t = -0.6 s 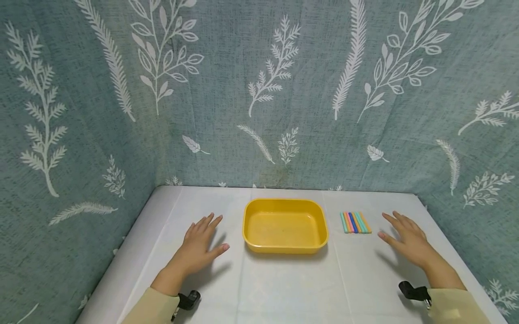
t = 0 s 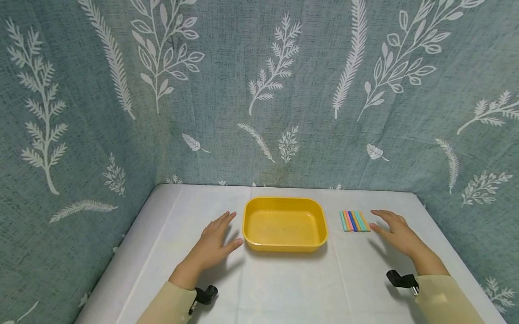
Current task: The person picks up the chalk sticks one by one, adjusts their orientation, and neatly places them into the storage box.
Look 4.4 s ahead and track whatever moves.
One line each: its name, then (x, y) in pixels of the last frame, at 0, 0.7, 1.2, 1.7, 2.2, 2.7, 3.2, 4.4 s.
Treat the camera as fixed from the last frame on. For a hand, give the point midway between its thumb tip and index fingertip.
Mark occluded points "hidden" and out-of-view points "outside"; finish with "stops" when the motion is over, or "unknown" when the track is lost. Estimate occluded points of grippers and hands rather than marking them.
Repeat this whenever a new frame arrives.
left hand: (233, 225) (241, 224) (244, 223) stops
right hand: (363, 217) (357, 213) (355, 211) (353, 213) (353, 214) (356, 217) (360, 216) (353, 210)

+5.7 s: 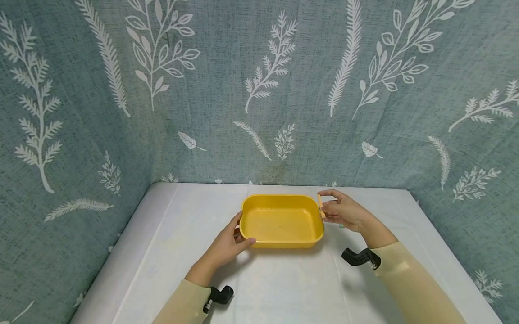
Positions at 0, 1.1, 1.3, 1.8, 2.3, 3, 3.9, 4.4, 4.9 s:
orange chalk stick: (321, 207) (285, 212) (280, 213) (270, 218) (265, 222) (263, 225) stops
right hand: (312, 201) (277, 206) (272, 208) (263, 215) (257, 218) (256, 220) (256, 220) (259, 219) (266, 214)

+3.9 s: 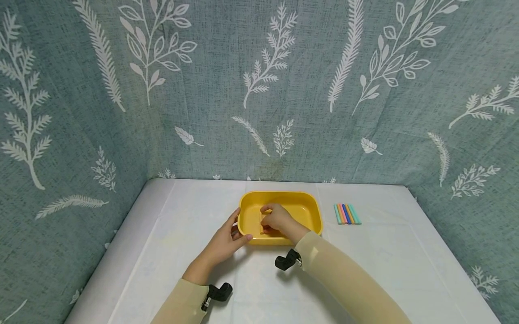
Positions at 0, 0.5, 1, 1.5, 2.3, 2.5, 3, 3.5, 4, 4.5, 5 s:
right hand: (254, 217) (258, 216) (264, 211) (281, 204) (321, 195) (332, 196) (347, 200) (349, 202) (347, 206) (347, 210) (351, 209)

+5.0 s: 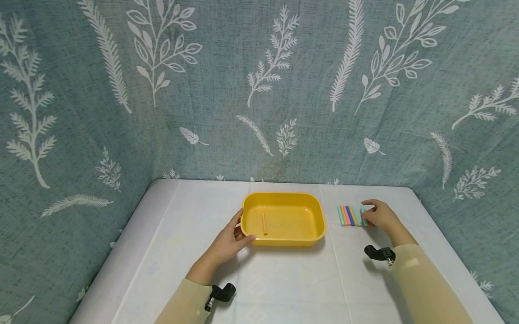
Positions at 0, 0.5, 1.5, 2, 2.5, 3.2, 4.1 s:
mint green chalk stick: (363, 215) (361, 208) (329, 186) (304, 195) (284, 205) (271, 212) (267, 219)
right hand: (354, 209) (353, 201) (320, 180) (296, 189) (276, 199) (263, 208) (260, 215)

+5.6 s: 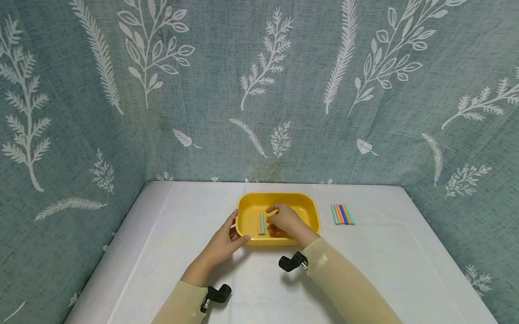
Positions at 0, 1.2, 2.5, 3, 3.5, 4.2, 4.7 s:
right hand: (259, 216) (288, 202) (334, 197) (341, 199) (343, 203) (343, 207) (340, 208)

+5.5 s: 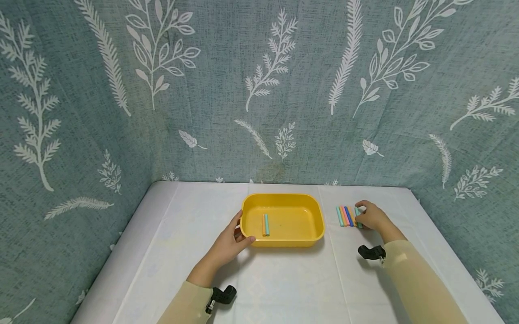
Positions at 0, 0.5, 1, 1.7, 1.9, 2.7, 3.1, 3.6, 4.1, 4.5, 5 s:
mint green chalk stick: (358, 217) (359, 217) (356, 216) (341, 211) (336, 210) (314, 204) (303, 201) (286, 206) (277, 214) (274, 219) (272, 221)
right hand: (348, 212) (350, 210) (346, 209) (332, 204) (327, 202) (305, 198) (295, 194) (277, 199) (268, 208) (265, 215) (264, 218)

